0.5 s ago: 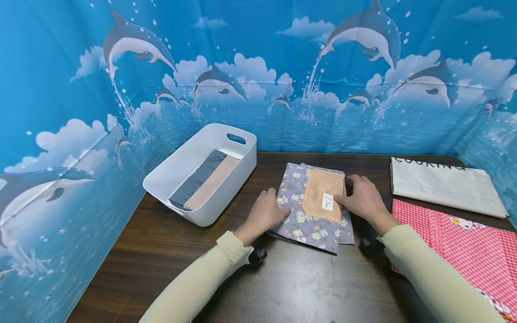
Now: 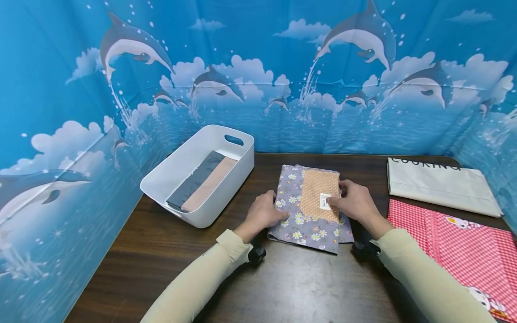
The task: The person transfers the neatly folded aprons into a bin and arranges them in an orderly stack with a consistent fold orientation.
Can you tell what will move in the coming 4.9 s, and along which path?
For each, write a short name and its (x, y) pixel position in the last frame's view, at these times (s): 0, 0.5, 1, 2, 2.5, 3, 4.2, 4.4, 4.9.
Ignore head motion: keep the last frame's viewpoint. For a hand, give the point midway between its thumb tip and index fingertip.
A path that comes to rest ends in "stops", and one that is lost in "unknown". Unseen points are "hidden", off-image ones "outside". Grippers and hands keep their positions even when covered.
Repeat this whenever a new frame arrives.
right hand: (328, 191) (316, 189) (317, 192) (310, 203) stops

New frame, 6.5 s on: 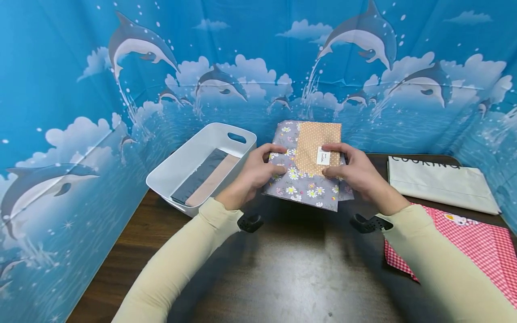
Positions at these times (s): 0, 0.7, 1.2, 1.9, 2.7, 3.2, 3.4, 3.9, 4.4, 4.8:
purple floral apron: (305, 163) (303, 158) (304, 159) (277, 161) (252, 164) (246, 172) (243, 171) (240, 170) (238, 170) (236, 170)
left hand: (279, 161) (277, 155) (279, 156) (252, 159) (226, 165) (220, 171) (217, 168) (210, 165) (207, 166) (202, 166)
right hand: (317, 159) (315, 153) (315, 154) (287, 156) (263, 160) (256, 169) (255, 167) (252, 164) stops

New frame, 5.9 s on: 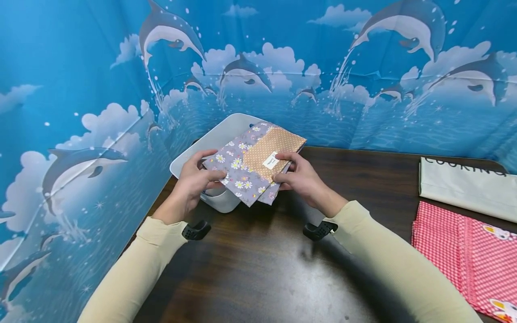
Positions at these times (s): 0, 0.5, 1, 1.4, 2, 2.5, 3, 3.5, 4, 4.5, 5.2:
purple floral apron: (254, 161) (252, 160) (253, 161) (248, 158) (248, 159) (248, 158) (240, 149) (228, 141) (232, 140) (228, 142) (230, 168)
left hand: (216, 162) (213, 159) (212, 161) (209, 158) (211, 161) (211, 159) (202, 150) (192, 144) (193, 144) (189, 145) (180, 152)
right hand: (268, 168) (269, 165) (271, 162) (269, 160) (265, 162) (266, 162) (259, 150) (249, 144) (249, 140) (246, 140) (252, 142)

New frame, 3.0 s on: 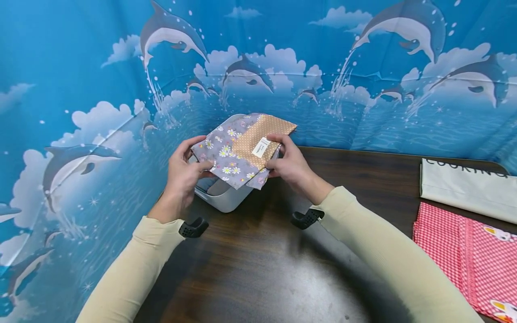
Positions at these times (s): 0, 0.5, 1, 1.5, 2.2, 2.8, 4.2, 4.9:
purple floral apron: (242, 148) (231, 141) (233, 139) (229, 141) (232, 166) stops
left hand: (204, 149) (195, 144) (195, 144) (191, 144) (182, 151) (205, 151) (275, 130) (305, 140)
right hand: (260, 150) (250, 143) (251, 140) (248, 140) (253, 142) (268, 143) (368, 130) (405, 144)

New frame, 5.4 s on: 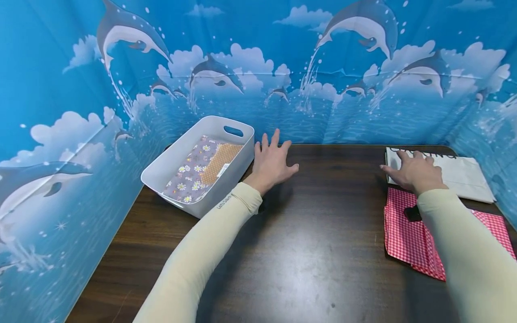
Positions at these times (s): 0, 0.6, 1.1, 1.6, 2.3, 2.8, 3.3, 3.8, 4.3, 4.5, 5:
white apron with COOKING lettering: (444, 174) (436, 173) (398, 163) (353, 167) (335, 180) (329, 187) (325, 198) (324, 203) (321, 206) (321, 206) (314, 208)
right hand: (386, 160) (387, 172) (355, 170) (321, 191) (310, 212) (311, 222) (321, 203) (322, 211) (322, 208) (322, 206) (321, 215)

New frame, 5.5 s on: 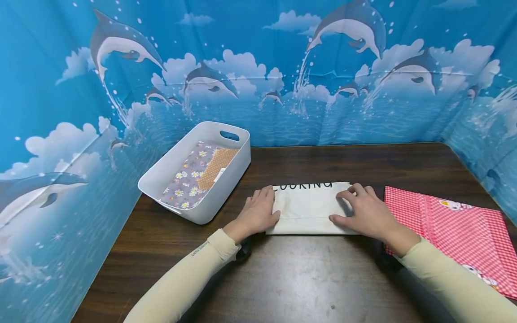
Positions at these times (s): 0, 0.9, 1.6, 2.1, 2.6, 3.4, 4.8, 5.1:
white apron with COOKING lettering: (312, 208) (312, 208) (312, 208) (312, 208) (306, 210) (307, 217) (299, 218) (298, 214)
left hand: (271, 203) (269, 199) (267, 197) (264, 199) (260, 191) (273, 200) (274, 205) (274, 201)
right hand: (327, 207) (341, 204) (339, 208) (339, 205) (335, 221) (324, 229) (316, 216) (314, 212)

